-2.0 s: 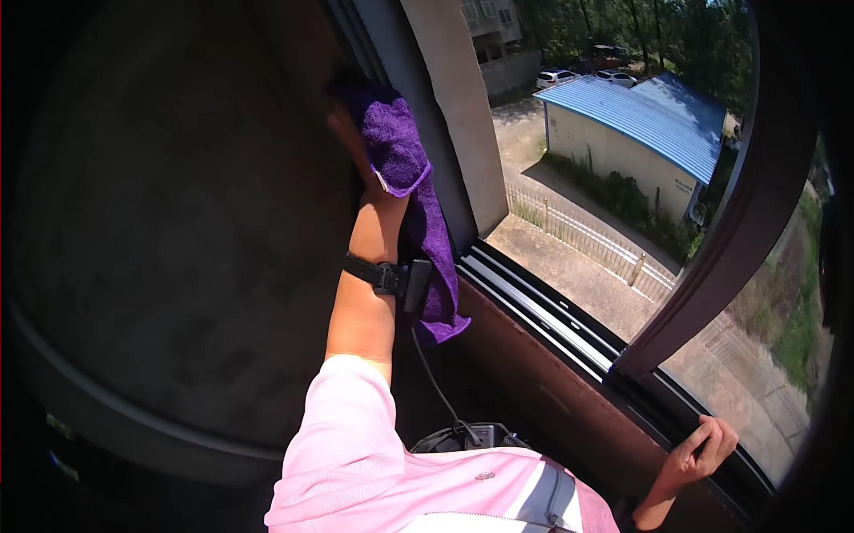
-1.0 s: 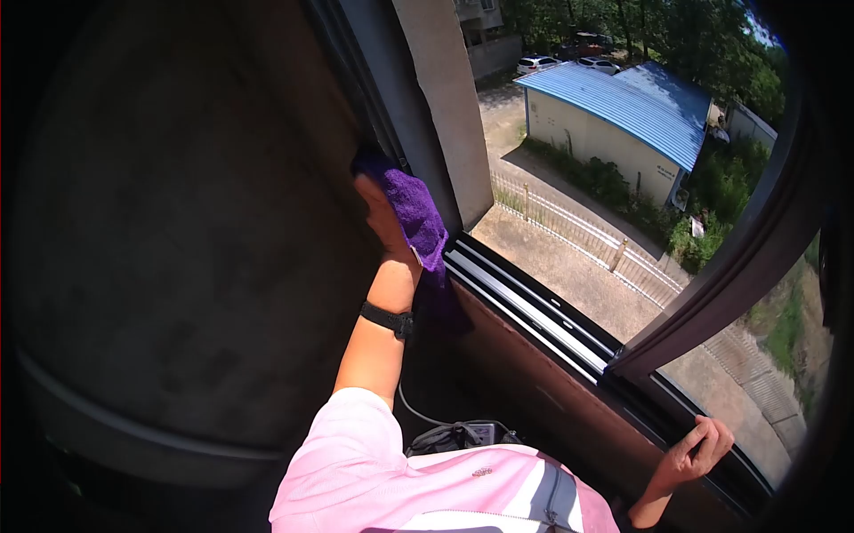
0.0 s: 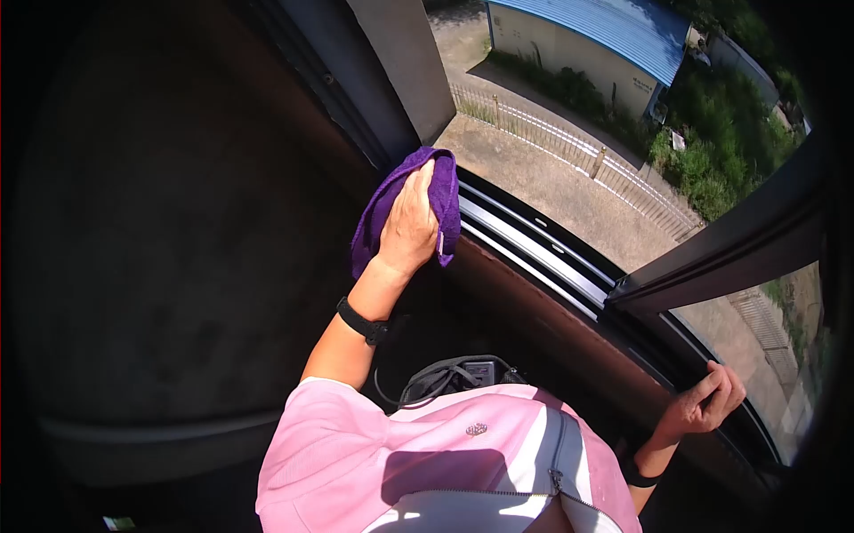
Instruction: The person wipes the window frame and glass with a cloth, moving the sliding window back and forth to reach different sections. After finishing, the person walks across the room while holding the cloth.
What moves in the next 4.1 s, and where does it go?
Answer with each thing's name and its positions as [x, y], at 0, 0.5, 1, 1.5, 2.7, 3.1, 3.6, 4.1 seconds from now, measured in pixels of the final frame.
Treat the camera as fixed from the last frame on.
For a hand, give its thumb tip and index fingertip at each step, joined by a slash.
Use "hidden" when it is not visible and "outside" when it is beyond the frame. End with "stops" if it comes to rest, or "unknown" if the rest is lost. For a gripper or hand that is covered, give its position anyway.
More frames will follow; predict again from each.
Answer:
purple cloth: [404, 200] [451, 224] [426, 208] [578, 305] [608, 285] [641, 401] [664, 343] [641, 336]
left hand: [443, 191]/[434, 159] [470, 230]/[462, 205] [433, 216]/[433, 194] [588, 346]/[604, 330] [620, 300]/[629, 273] [614, 400]/[663, 374] [603, 294]/[649, 265] [601, 296]/[642, 276]
right hand: [721, 371]/[713, 366] [721, 371]/[713, 364] [721, 370]/[713, 364] [720, 368]/[712, 362] [637, 386]/[644, 383] [599, 398]/[637, 350] [642, 339]/[649, 311] [630, 349]/[645, 327]

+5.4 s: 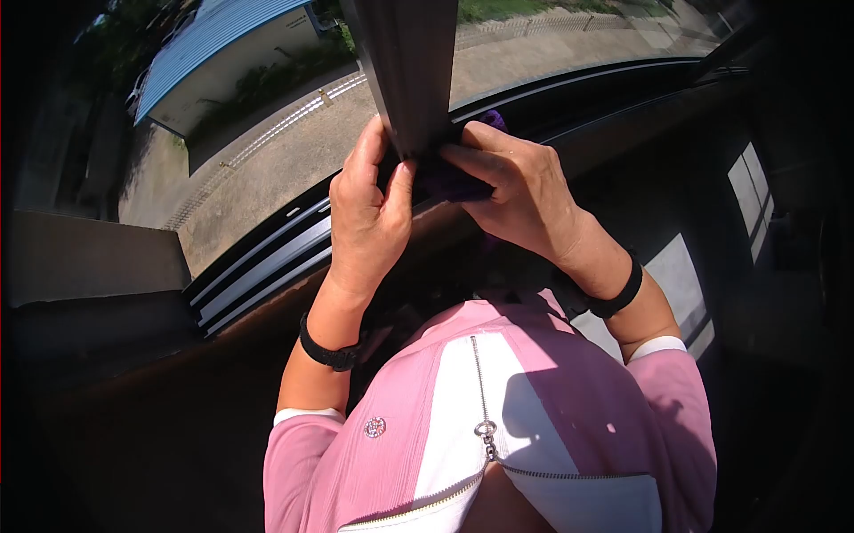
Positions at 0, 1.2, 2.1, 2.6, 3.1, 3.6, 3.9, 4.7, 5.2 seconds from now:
purple cloth: [467, 163] [502, 166] [578, 159] [594, 172] [636, 83] [526, 118] [612, 114] [647, 235] [268, 197]
left hand: [410, 162]/[400, 118] [409, 167]/[388, 115] [406, 168]/[385, 116] [401, 168]/[383, 104] [400, 172]/[388, 106] [411, 170]/[403, 126] [416, 155]/[406, 125] [514, 274]/[528, 182] [179, 268]/[195, 153]
right hand: [469, 186]/[450, 156] [504, 158]/[504, 143] [583, 127]/[582, 100] [627, 112]/[625, 85] [633, 68]/[648, 66] [540, 160]/[520, 129] [637, 124]/[622, 93] [618, 258]/[686, 136] [379, 311]/[318, 308]

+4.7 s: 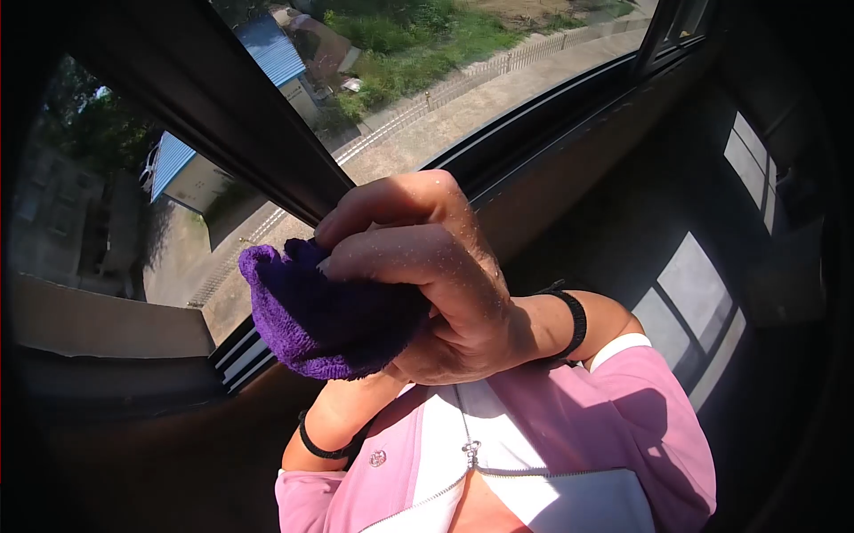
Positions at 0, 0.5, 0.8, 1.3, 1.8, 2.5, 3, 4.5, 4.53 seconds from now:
purple cloth: [327, 313] [237, 298] [194, 181] [407, 139] [306, 163] [519, 175] [500, 162] [591, 102] [590, 101]
dark-framed sliding window pane: [440, 67] [440, 67] [440, 67] [440, 67] [440, 67] [440, 67] [413, 55] [467, 9] [472, 8]
left hand: [453, 325]/[437, 249] [196, 337]/[198, 269] [157, 164]/[181, 131] [376, 133]/[401, 145] [248, 191]/[273, 179] [517, 255]/[491, 164] [283, 217]/[208, 232] [349, 196]/[263, 188] [356, 194]/[270, 186]
right hand: [344, 324]/[344, 247] [305, 360]/[250, 354] [480, 227]/[452, 217] [553, 216]/[543, 194] [561, 205]/[548, 188] [510, 256]/[517, 130] [518, 173]/[506, 162] [600, 141]/[603, 102] [597, 141]/[602, 103]

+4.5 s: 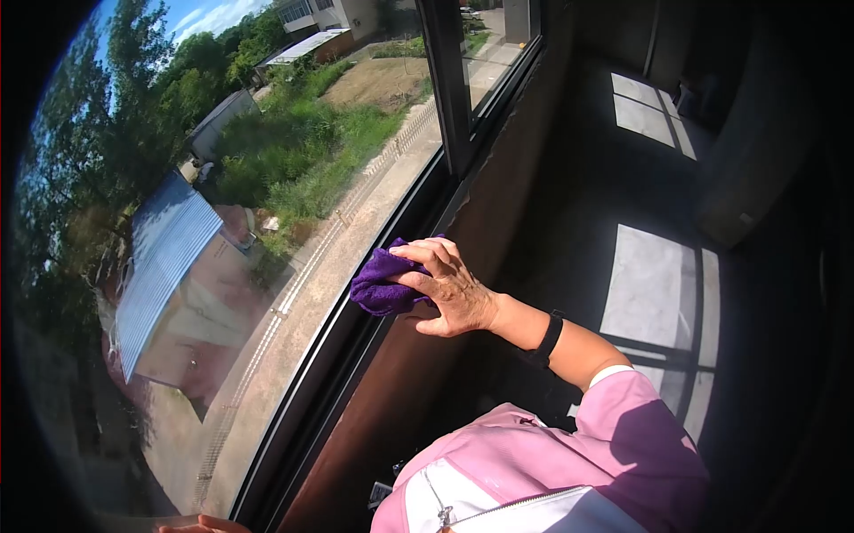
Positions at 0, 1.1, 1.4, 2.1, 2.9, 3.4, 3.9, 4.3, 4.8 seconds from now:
purple cloth: [384, 281] [425, 284] [557, 265] [576, 163] [492, 132] [525, 72] [492, 131] [520, 81] [501, 43]
dark-framed sliding window pane: [233, 227] [209, 199] [233, 139] [392, 91] stops
left hand: [210, 515]/[166, 530] [230, 472]/[183, 488] [230, 481]/[179, 497] [409, 227]/[353, 209] [403, 220]/[351, 207] [425, 182]/[381, 168] [427, 179]/[386, 163] [420, 185]/[380, 171] [422, 184]/[382, 169]
right hand: [416, 318]/[396, 279] [442, 308]/[436, 278] [561, 274]/[564, 246] [576, 183]/[579, 149] [507, 143]/[493, 122] [529, 80]/[525, 67] [500, 142]/[495, 132] [522, 90]/[518, 72] [490, 52]/[498, 22]

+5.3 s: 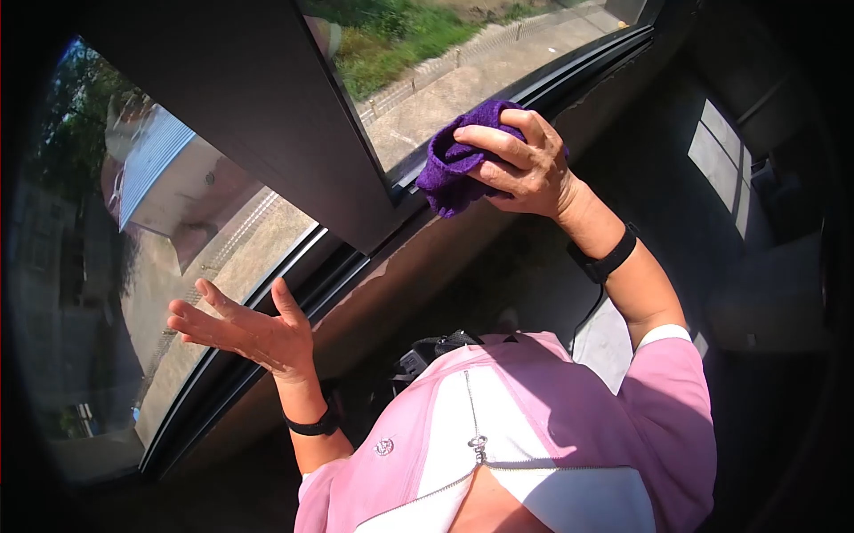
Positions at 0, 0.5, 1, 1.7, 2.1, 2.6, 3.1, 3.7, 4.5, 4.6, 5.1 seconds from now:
purple cloth: [464, 160] [437, 190] [487, 103] [617, 41] [599, 55] [609, 56] [651, 31] [647, 38] [662, 35] [660, 29] outside
dark-framed sliding window pane: [447, 60] [447, 60] [447, 60] [447, 60] [447, 60] [447, 60] [447, 60] [447, 60] outside outside outside
left hand: [280, 277]/[196, 279] [283, 278]/[196, 278] [284, 279]/[205, 283] [406, 163]/[327, 148] [405, 172]/[331, 156] [509, 99]/[493, 74] [618, 53]/[630, 47] [615, 48]/[625, 41] [602, 57]/[611, 47] [598, 60]/[607, 48] [597, 65]/[599, 50]
right hand: [479, 175]/[466, 160] [442, 228]/[431, 217] [496, 144]/[496, 106] [629, 60]/[621, 39] [618, 80]/[613, 68] [628, 74]/[626, 64] [660, 42]/[653, 30] [659, 51]/[655, 41] [667, 35]/[656, 18] [666, 30]/[655, 14] outside

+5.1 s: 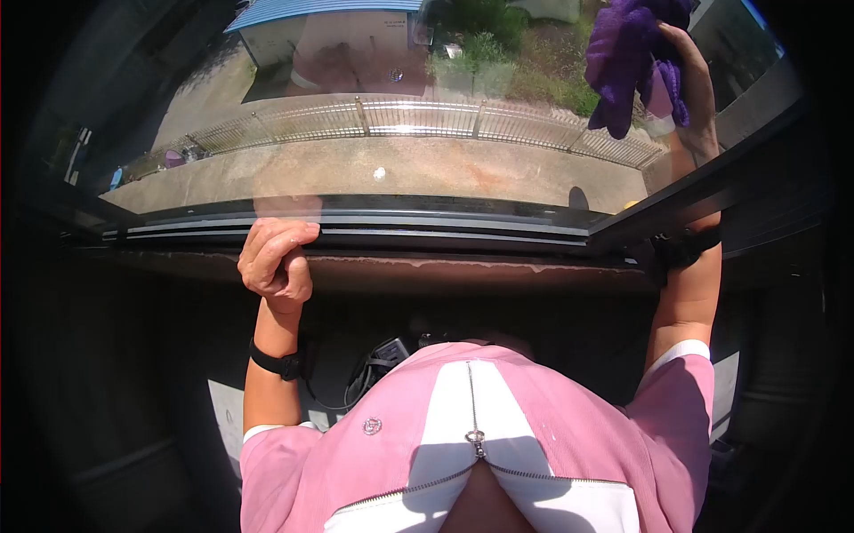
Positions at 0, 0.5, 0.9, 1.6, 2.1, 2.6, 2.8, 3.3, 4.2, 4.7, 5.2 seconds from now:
purple cloth: [634, 60] [398, 80] [361, 191] [344, 196] [474, 144] [390, 181] [363, 194] [302, 189] [544, 198] [607, 184] [664, 296]
dark-framed sliding window pane: [387, 107] [482, 105] stops
left hand: [291, 246]/[307, 230] [285, 246]/[301, 230] [288, 248]/[300, 230] [284, 249]/[299, 230] [283, 249]/[295, 233] [298, 246]/[292, 235] [357, 244]/[334, 250] [363, 231]/[334, 248] [368, 231]/[328, 252] [375, 230]/[359, 235] [466, 246]/[473, 240]
right hand: [680, 64]/[666, 41] [398, 73]/[363, 40] [381, 196]/[328, 194] [364, 191]/[296, 188] [493, 104]/[432, 127] [414, 175]/[343, 196] [382, 192]/[310, 199] [317, 188]/[262, 202] [592, 194]/[553, 209] [676, 206]/[667, 184] [680, 351]/[684, 326]

